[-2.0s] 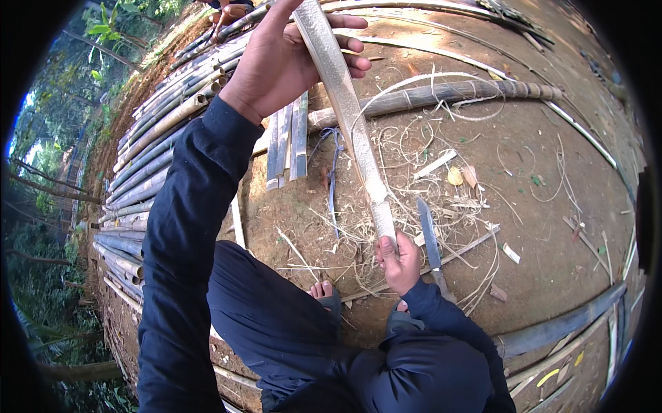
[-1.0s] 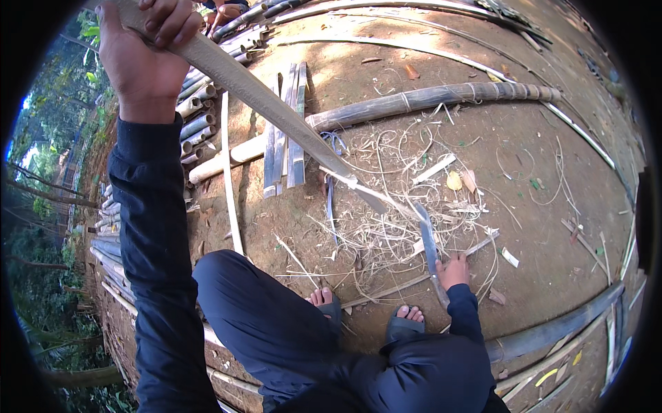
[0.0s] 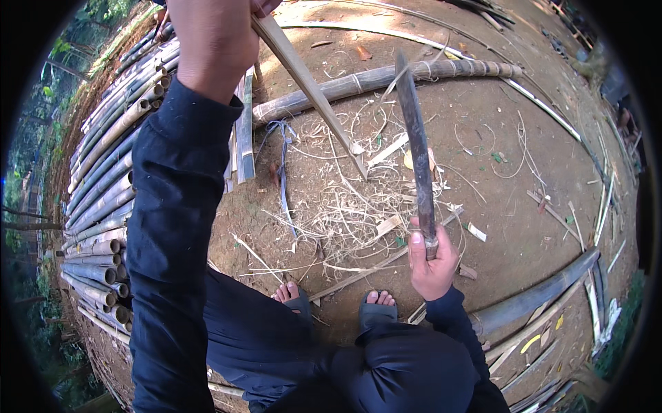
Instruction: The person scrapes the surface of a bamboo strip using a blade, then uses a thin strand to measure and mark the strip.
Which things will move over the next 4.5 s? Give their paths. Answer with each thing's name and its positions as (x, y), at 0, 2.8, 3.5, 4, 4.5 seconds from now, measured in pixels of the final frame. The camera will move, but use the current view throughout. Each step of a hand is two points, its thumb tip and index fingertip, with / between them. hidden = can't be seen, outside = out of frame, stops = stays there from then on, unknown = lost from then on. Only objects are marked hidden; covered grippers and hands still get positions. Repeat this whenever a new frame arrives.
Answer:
flat bamboo strip: (302, 77) (300, 94) (247, 156) (243, 169) (242, 176)
machete with wooden handle: (420, 160) (375, 181) (322, 198) (330, 190) (358, 198)
right hand: (412, 235)/(415, 228) (380, 204)/(387, 211) (353, 233)/(363, 229) (358, 235)/(365, 233) (363, 233)/(370, 239)

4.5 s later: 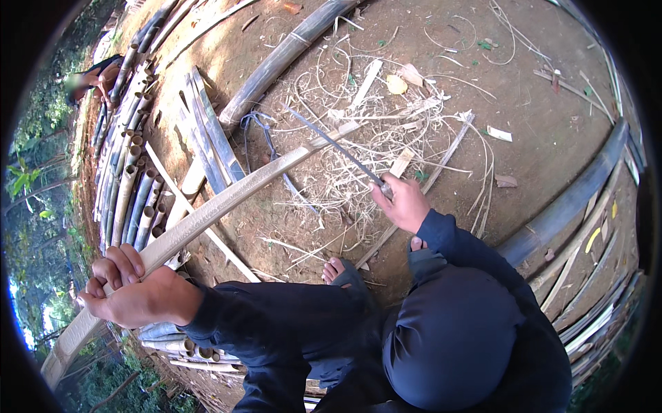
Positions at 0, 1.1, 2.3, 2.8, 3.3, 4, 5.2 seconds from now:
flat bamboo strip: (209, 213) (221, 220) (238, 123) (212, 116) (206, 144) (263, 179) (308, 173)
machete with wooden handle: (350, 157) (377, 148) (389, 122) (377, 126) (382, 119) (342, 116) (372, 115)
left hand: (78, 297)/(101, 283) (81, 314)/(108, 303) (31, 206)/(75, 193) unknown
right hand: (373, 189)/(384, 190) (394, 171)/(405, 180) (398, 143)/(407, 157) (385, 152)/(396, 159) (393, 145)/(403, 153) (374, 148)/(383, 163) (386, 137)/(397, 154)

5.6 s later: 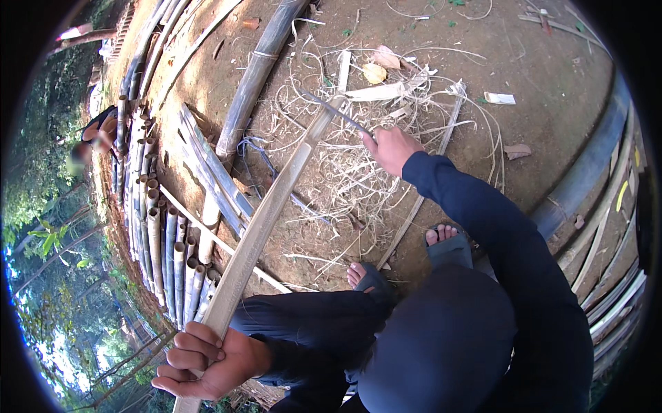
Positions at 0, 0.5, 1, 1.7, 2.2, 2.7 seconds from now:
flat bamboo strip: (261, 229) (245, 237) (217, 243) (199, 231) (223, 196) (218, 177)
machete with wooden handle: (348, 119) (369, 108) (358, 102) (348, 132) (336, 123) (364, 111)
left hand: (154, 380)/(196, 377) (147, 383)/(166, 355) (152, 399)/(145, 341) (117, 400)/(123, 352) (111, 379)/(121, 334) (84, 321)/(103, 288)
right hand: (362, 134)/(382, 147) (379, 129)/(394, 141) (372, 115)/(388, 129) (376, 153)/(398, 163) (362, 139)/(381, 153) (378, 122)/(396, 137)

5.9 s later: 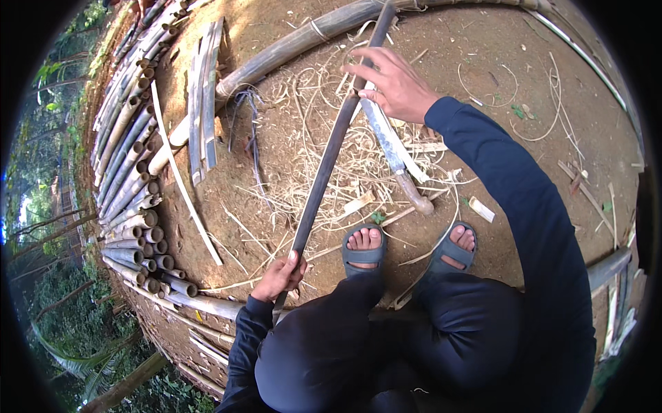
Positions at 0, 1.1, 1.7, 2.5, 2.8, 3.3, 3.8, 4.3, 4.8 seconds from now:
flat bamboo strip: (332, 153) (359, 157) (358, 160) (360, 158) (357, 165) (352, 171) (359, 167) (351, 176) (353, 181)
machete with wooden handle: (391, 153) (335, 233) (349, 194) (352, 180) (371, 142) (362, 170) (387, 118) (365, 173) (391, 105)
left hand: (293, 251)/(302, 273) (339, 242)/(348, 251) (338, 251)/(343, 259) (337, 254)/(339, 265) (334, 259)/(337, 271) (330, 266)/(332, 276) (333, 262)/(336, 274) (328, 268)/(332, 279) (325, 276)/(328, 289)
right hand: (362, 90)/(361, 78) (387, 250)/(366, 230) (392, 217)/(368, 198) (392, 198)/(372, 178) (408, 163)/(389, 140) (403, 176)/(383, 161) (425, 135)/(407, 114) (406, 175)/(383, 160) (425, 125)/(412, 108)

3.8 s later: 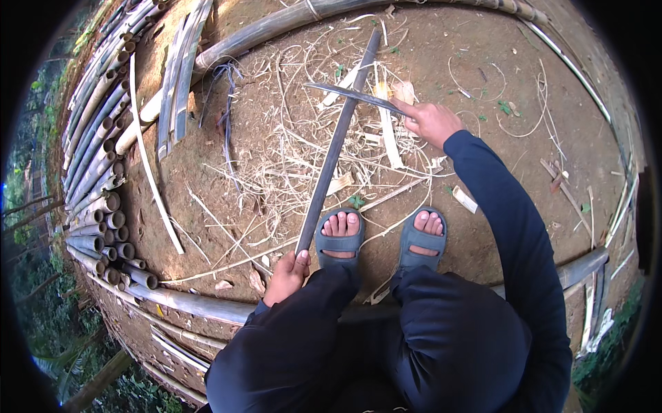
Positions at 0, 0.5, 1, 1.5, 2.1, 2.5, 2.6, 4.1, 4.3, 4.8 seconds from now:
flat bamboo strip: (335, 150) (325, 159) (327, 164) (329, 172) (328, 174) (317, 179) (315, 179) (324, 172) stops
machete with wooden handle: (368, 99) (341, 155) (373, 89) (378, 95) (401, 70) (351, 154) (327, 195) (385, 77) (368, 101) (393, 71)
left hand: (304, 253)/(307, 266) (299, 259)/(303, 272) (295, 268)/(298, 283) (290, 283)/(290, 293) (350, 228)/(351, 216) (282, 274)/(288, 279) (275, 275)/(288, 289) (352, 227)/(351, 215) stops
right hand: (407, 119)/(389, 97) (386, 159)/(362, 142) (407, 110)/(394, 93) (405, 123)/(393, 102) (423, 95)/(417, 82) (386, 183)/(376, 158) (370, 216)/(354, 192) (410, 105)/(402, 89) (401, 116)/(390, 99) (409, 94)/(408, 85)

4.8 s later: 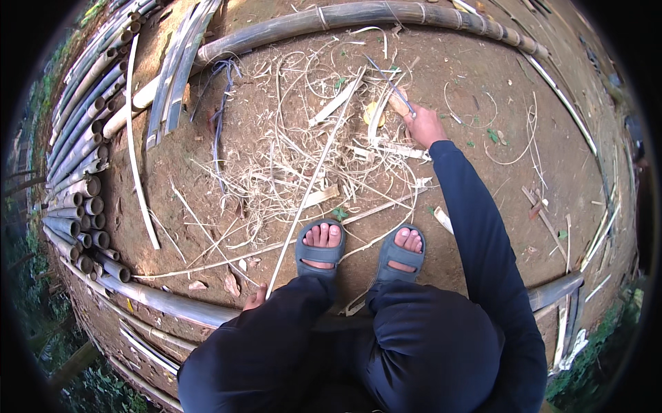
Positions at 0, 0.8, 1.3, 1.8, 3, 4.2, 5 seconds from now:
flat bamboo strip: (311, 184) (231, 124) (213, 115) (264, 201) (311, 178) (309, 184) (303, 187)
machete with wooden handle: (396, 91) (403, 143) (403, 143) (403, 143) (409, 135) (355, 123) (334, 143)
left hand: (332, 239)/(334, 227) (224, 158)/(245, 195) (264, 146)/(272, 139) (204, 234)/(190, 217) (289, 223)/(300, 233) (280, 241)/(288, 261) (271, 255)/(278, 275)
right hand: (407, 115)/(407, 105) (336, 194)/(337, 167) (352, 186)/(364, 182) (425, 170)/(430, 160) (414, 165)/(428, 158) (386, 148)/(396, 145) (370, 159)/(381, 153)

